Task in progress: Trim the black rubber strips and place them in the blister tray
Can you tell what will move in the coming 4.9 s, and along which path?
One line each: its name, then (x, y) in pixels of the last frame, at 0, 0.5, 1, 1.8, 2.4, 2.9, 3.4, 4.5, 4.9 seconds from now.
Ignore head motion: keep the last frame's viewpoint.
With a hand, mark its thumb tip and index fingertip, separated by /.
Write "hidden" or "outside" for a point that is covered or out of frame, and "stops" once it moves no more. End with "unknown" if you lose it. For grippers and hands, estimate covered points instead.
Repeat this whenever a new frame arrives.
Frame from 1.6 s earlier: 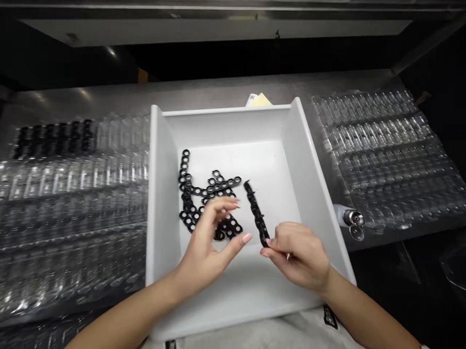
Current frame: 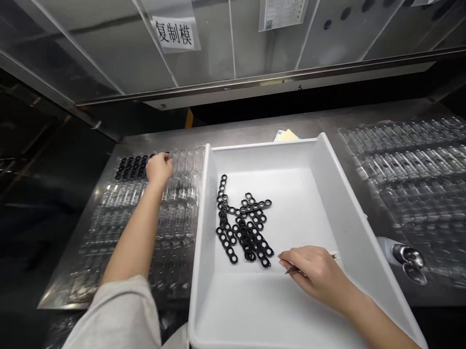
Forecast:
black rubber strip: hidden hidden hidden hidden (281, 230) (309, 246) (307, 248) (289, 255) (291, 255)
slim metal trimming knife: (296, 269) (298, 266) (295, 262) (294, 265) (337, 264) (389, 268) (387, 265) (325, 251) (326, 252)
left hand: (172, 163)/(172, 160) (167, 170)/(164, 169) (165, 170)/(161, 168) (240, 197)/(238, 194) (270, 241)/(262, 241) (277, 245)/(287, 246) (272, 242)/(285, 247) (279, 266)/(291, 248) (281, 267)/(294, 249)
right hand: (293, 258)/(283, 264) (297, 256)/(288, 263) (295, 251)/(288, 259) (292, 254)/(289, 263) (314, 248)/(309, 230) (341, 249)/(340, 240) (338, 254)/(333, 239) (328, 261)/(305, 229) (329, 262)/(303, 231)

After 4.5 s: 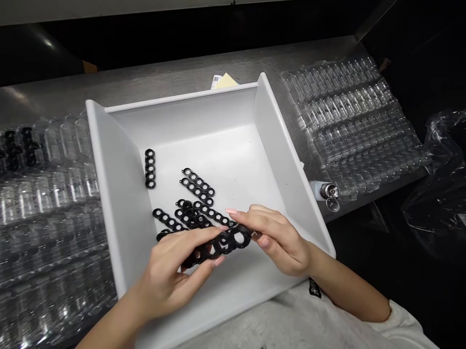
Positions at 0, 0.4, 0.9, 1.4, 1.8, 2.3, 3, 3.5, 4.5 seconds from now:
black rubber strip: (216, 246) (218, 247) (222, 247) (222, 248) (226, 249) (227, 249) (226, 245) (224, 243) (222, 249)
slim metal trimming knife: (255, 234) (255, 233) (258, 233) (262, 224) (264, 230) (264, 231) (275, 227) (277, 227) (261, 235)
left hand: (213, 254)/(223, 232) (216, 256)/(225, 233) (219, 257)/(227, 235) (219, 256)/(229, 233) (222, 258)/(235, 235) (222, 259)/(236, 236) (219, 253)/(233, 233) (219, 250)/(232, 232) (219, 258)/(229, 236)
right hand: (260, 242)/(229, 210) (260, 244)/(227, 213) (259, 243)/(229, 219) (270, 221)/(256, 229) (254, 261)/(249, 238) (255, 262)/(254, 245) (256, 230)/(259, 238) (257, 228)/(258, 234) (263, 243)/(232, 217)

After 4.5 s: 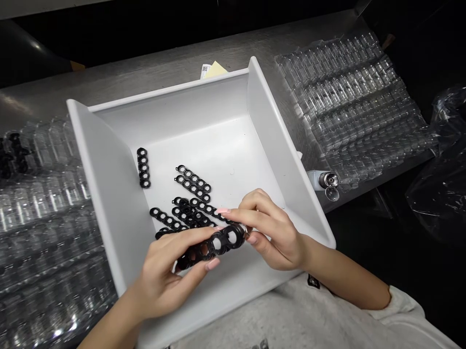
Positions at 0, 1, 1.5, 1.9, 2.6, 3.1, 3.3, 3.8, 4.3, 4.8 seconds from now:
black rubber strip: (211, 247) (216, 246) (217, 239) (210, 213) outside (18, 145) (14, 145) (17, 147) (28, 147) (28, 147)
black rubber strip: (194, 178) (194, 178) (194, 178) (194, 178) (194, 178) (194, 178) (194, 178) (194, 178) (197, 181) (208, 193)
slim metal trimming knife: (250, 231) (273, 221) (267, 217) (254, 256) (257, 234) (249, 230) (250, 228) (253, 228) (255, 228) (277, 214)
left hand: (212, 255)/(219, 233) (215, 255)/(223, 233) (210, 245)/(226, 226) (201, 221)/(197, 186) outside (24, 152)/(16, 153) (19, 150)/(6, 149) (34, 162)/(15, 151) (170, 173)/(188, 170) (182, 201)/(183, 203)
right hand: (252, 239)/(219, 214) (251, 228)/(247, 234) (252, 222)/(256, 233) (227, 244)/(232, 256) (236, 221)/(242, 240) (231, 217)/(242, 235) (231, 215)/(237, 231) (235, 219)/(232, 226) (235, 216)/(243, 229) (242, 217)/(242, 191)

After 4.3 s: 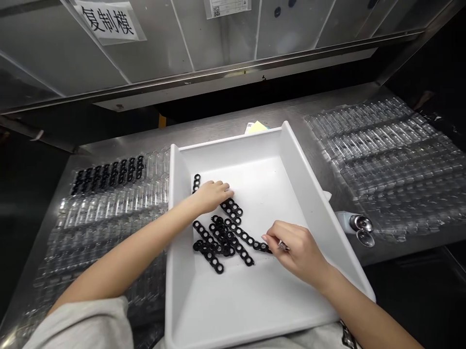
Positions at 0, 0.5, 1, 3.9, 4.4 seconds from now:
black rubber strip: (233, 205) (245, 213) (270, 243) (172, 164) (172, 164)
black rubber strip: (196, 184) (196, 184) (196, 184) (254, 241) (259, 247)
slim metal trimming knife: (282, 246) (301, 236) (315, 245) (340, 258) (343, 250)
left hand: (217, 194)/(229, 194) (228, 215)/(228, 217) (240, 243)/(251, 237) (261, 241)/(252, 227) (251, 250)/(255, 236)
right hand: (267, 233)/(272, 246) (273, 233)/(274, 214) (288, 255)/(277, 236) (305, 267)/(292, 234) (309, 259)/(292, 228)

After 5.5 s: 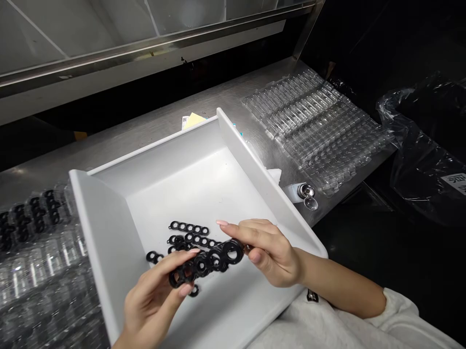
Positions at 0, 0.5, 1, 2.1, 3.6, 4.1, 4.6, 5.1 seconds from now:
black rubber strip: (206, 264) (210, 265) (212, 263) (211, 264) (60, 200) (64, 199) stops
black rubber strip: (189, 228) (189, 228) (189, 228) (189, 228) (189, 228) (191, 225) (210, 242) (203, 259)
slim metal trimming knife: (249, 249) (252, 249) (267, 228) (260, 250) (232, 261) (234, 253) (245, 240) (247, 244)
left hand: (190, 279)/(188, 256) (190, 280)/(191, 258) (194, 278)/(195, 256) (192, 277)/(191, 256) (64, 207)/(45, 208) (167, 231)/(175, 227) (179, 263)/(187, 261) (203, 270)/(211, 249)
right hand: (252, 261)/(220, 222) (253, 261)/(220, 225) (263, 240)/(252, 226) (246, 273)/(256, 269) (215, 251)/(216, 262) (220, 245)/(228, 256) (216, 250)/(215, 232) (236, 251)/(212, 219)

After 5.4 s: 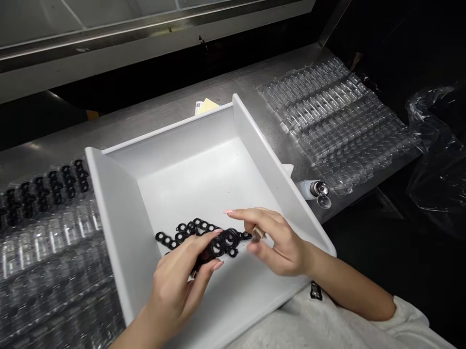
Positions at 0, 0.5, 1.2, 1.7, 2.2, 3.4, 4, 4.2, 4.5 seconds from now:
black rubber strip: (215, 247) (218, 250) (220, 247) (220, 250) (223, 248) (136, 196) (75, 169) (80, 168) (71, 174)
slim metal trimming knife: (257, 235) (245, 238) (248, 233) (253, 230) (252, 232) (245, 256) (243, 253) (247, 242) (276, 200)
left hand: (213, 256)/(221, 235) (219, 260)/(225, 237) (221, 261)/(226, 236) (222, 261)/(227, 238) (224, 262)/(230, 238) (155, 225)/(160, 210) (90, 175)/(85, 179) (85, 175)/(78, 174) (160, 199)/(159, 186)
right hand: (253, 243)/(226, 214) (249, 249)/(217, 215) (251, 241)/(229, 216) (252, 238)/(240, 236) (243, 263)/(241, 243) (234, 241)/(218, 245) (229, 239)/(220, 246) (235, 233)/(223, 234) (265, 199)/(254, 193)

